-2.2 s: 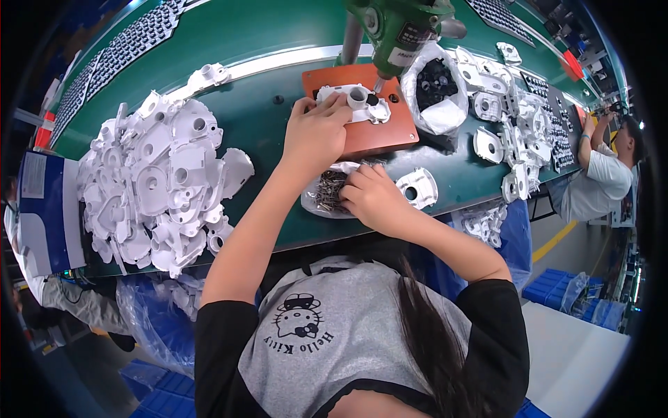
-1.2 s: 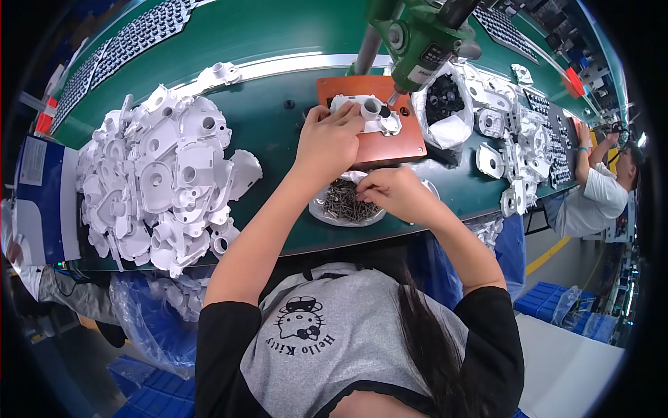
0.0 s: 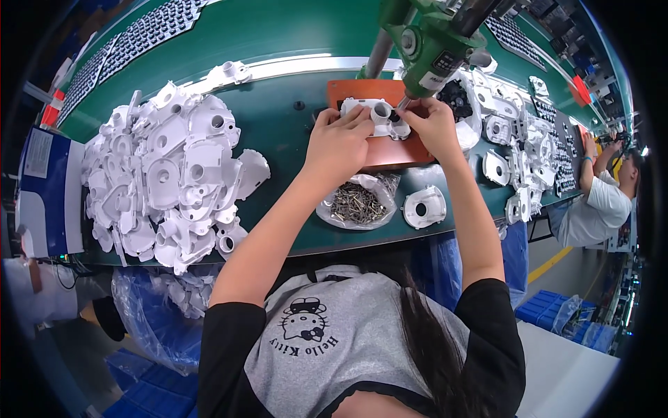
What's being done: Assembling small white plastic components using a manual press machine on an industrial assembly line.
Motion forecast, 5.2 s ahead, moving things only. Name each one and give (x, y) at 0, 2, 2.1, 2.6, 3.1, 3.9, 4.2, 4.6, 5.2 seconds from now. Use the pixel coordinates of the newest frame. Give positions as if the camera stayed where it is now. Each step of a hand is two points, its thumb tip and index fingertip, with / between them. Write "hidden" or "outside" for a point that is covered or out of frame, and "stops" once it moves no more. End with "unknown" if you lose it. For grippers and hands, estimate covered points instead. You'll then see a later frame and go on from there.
white plastic housing: (378, 117) (421, 122) (426, 123) (284, 13) outside stops
white plastic housing: (229, 73) (229, 73) (229, 73) (260, 64) (301, 56) (325, 162) (362, 121) (382, 118) (378, 119)
white plastic cover plate: (496, 168) (496, 168) (496, 168) (493, 165) (479, 171) (350, 165) hidden hidden hidden
small black plastic cap: hidden hidden hidden hidden hidden hidden hidden (447, 99) (407, 107)
left hand: (358, 135)/(365, 130) (366, 130)/(364, 98) (376, 127)/(372, 97) (266, 51)/(256, 36) (289, 56)/(292, 45) (344, 188)/(315, 147) (349, 147)/(351, 134) (372, 131)/(372, 122) (373, 147)/(367, 129)
right hand: (400, 112)/(403, 107) outside outside (481, 181)/(494, 168) (501, 171)/(494, 163) (371, 164)/(374, 142) (434, 126)/(435, 115) (446, 104)/(446, 99) (413, 111)/(414, 106)

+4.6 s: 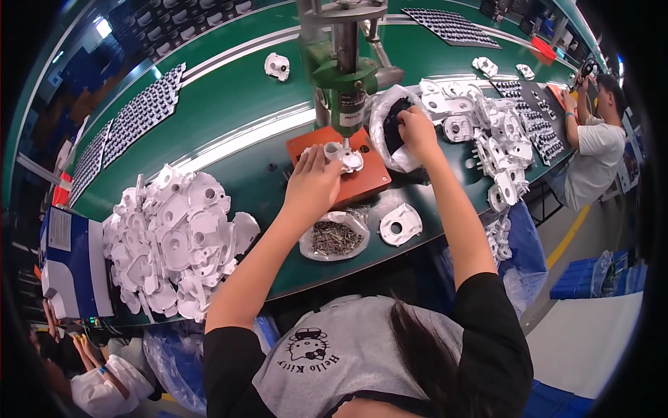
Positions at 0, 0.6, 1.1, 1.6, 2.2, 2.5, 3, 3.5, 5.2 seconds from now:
small black plastic cap: (401, 118) (357, 141) (345, 151) stops
left hand: (332, 172)/(330, 164) (336, 185)/(328, 171) stops
right hand: (402, 123)/(401, 119) (364, 142)/(364, 138) (355, 155)/(355, 151) (356, 197)/(355, 187) (332, 242)/(332, 237) (333, 241)/(329, 233) (331, 238)/(328, 232) (363, 154)/(362, 152) (353, 150)/(350, 139)

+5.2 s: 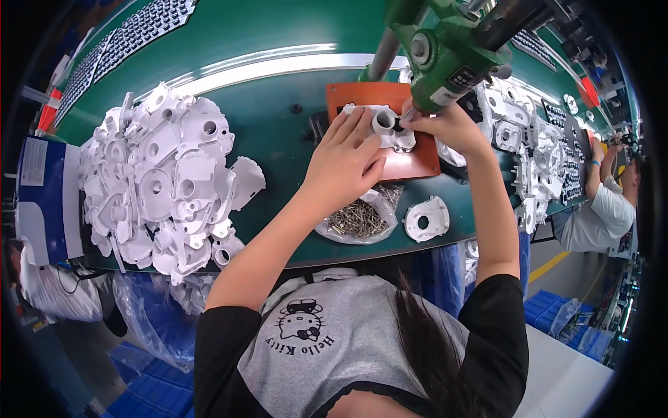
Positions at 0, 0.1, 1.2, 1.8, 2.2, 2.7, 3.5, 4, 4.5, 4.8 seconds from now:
white plastic housing: (383, 124) (382, 125) (353, 117) (397, 137) (389, 138) (222, 42) (330, 11) stops
white plastic cover plate: (427, 219) (427, 219) (427, 219) (427, 219) (427, 219) (424, 216) (387, 223) (353, 222) (360, 219) (380, 196)
white plastic housing: (227, 252) (227, 252) (227, 252) (227, 252) (227, 252) (227, 252) (262, 238) (336, 217) (350, 213) (371, 196)
press lever with red knob: hidden hidden (537, 67) (502, 23) hidden hidden hidden hidden hidden hidden
left hand: (378, 157)/(374, 140) (378, 157)/(373, 140) (379, 170)/(377, 150) (373, 148)/(360, 102) (375, 134)/(371, 108) (259, 103)/(246, 88) (260, 232)/(253, 219) (336, 231)/(329, 213) (343, 226)/(337, 207) (356, 223)/(338, 187)

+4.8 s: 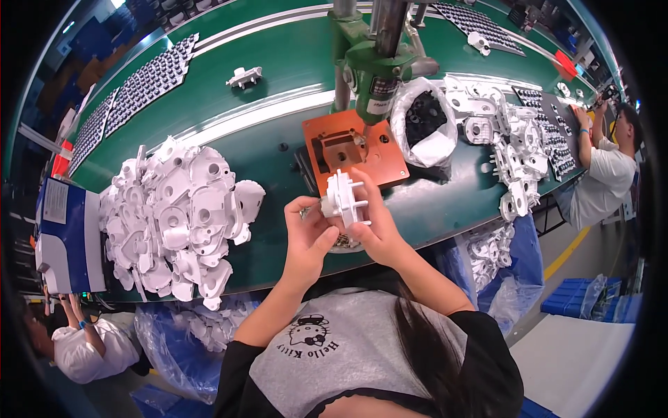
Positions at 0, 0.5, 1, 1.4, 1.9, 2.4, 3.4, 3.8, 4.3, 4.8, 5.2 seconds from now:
white plastic housing: (335, 199) (350, 151) (357, 145) (349, 145) (345, 144) stops
small black plastic cap: hidden hidden (437, 122) (367, 141) stops
left hand: (333, 227)/(315, 200) (340, 175)/(340, 163) (350, 166)/(351, 152) (363, 181)/(356, 155) stops
right hand: (345, 230)/(356, 169) (423, 137)/(425, 116) (433, 121)/(434, 118) (372, 135)/(374, 132) (371, 138)/(372, 135) (370, 136)/(374, 124) (361, 219)/(361, 213) (376, 140)/(380, 137) (372, 136)/(374, 133) (372, 141)/(370, 133) (383, 146)/(379, 139)

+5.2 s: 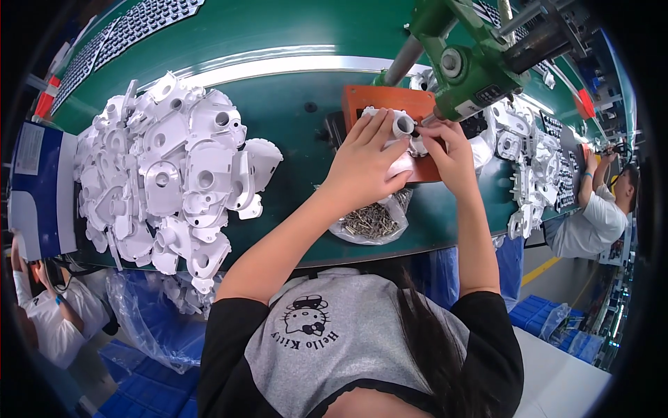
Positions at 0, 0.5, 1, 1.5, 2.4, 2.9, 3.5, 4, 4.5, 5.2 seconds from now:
white plastic housing: (403, 129) (402, 129) (399, 129) (409, 129) (318, 48) (406, 9) stops
white plastic housing: (210, 175) (210, 175) (210, 175) (210, 175) (209, 173) (209, 172) (318, 192) (358, 209) (354, 198) (355, 202)
white plastic cover plate: hidden hidden hidden hidden (522, 212) (519, 217) (456, 180) (385, 215) (373, 211) (376, 215)
press lever with red knob: hidden (506, 14) (570, 116) (575, 145) hidden hidden hidden hidden hidden hidden
left hand: (404, 171)/(405, 141) (406, 172)/(405, 142) (396, 167)/(396, 141) (404, 167)/(403, 127) (319, 58)/(310, 42) (210, 180)/(197, 157) (293, 170)/(299, 165) (344, 177)/(347, 200) (342, 171)/(351, 192) (351, 181)/(365, 186)
right hand: (427, 137)/(424, 129) (536, 22)/(528, 14) (625, 222)/(616, 216) (599, 204)/(602, 191) (514, 212)/(525, 211) (521, 214)/(527, 216) (471, 200)/(472, 191) (382, 236)/(397, 190) (385, 216)/(388, 178) (376, 211)/(394, 171)

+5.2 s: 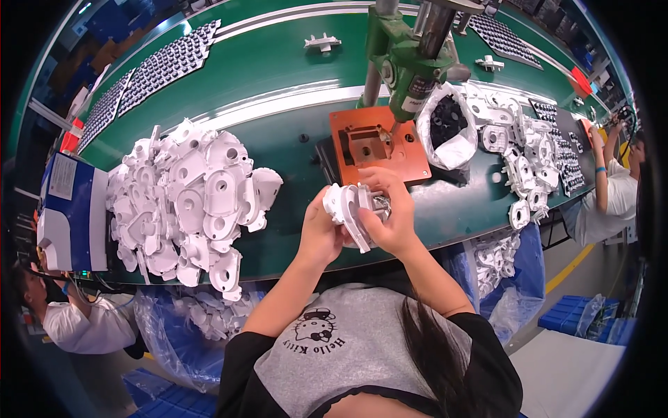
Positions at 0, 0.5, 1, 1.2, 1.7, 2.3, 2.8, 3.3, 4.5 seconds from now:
white plastic housing: (340, 208) (346, 207) (375, 174) (385, 149) (384, 139) (380, 142) (377, 140) (380, 141) hidden
white plastic cover plate: (358, 216) (357, 222) (379, 185) hidden hidden hidden hidden hidden hidden
small black plastic cap: hidden hidden hidden hidden hidden (438, 113) (391, 137) stops
left hand: (332, 190)/(346, 193) (327, 185)/(340, 197) (365, 193)/(354, 180) (370, 167)/(372, 152) (377, 157)/(375, 149) (379, 169)/(375, 152) stops
right hand: (358, 212)/(368, 176) (350, 215)/(346, 176) (413, 168)/(412, 137) (443, 119)/(447, 109) (433, 121)/(440, 119) (439, 120)/(436, 112) (395, 147)/(396, 139) (389, 202)/(388, 194) (366, 220)/(365, 210)

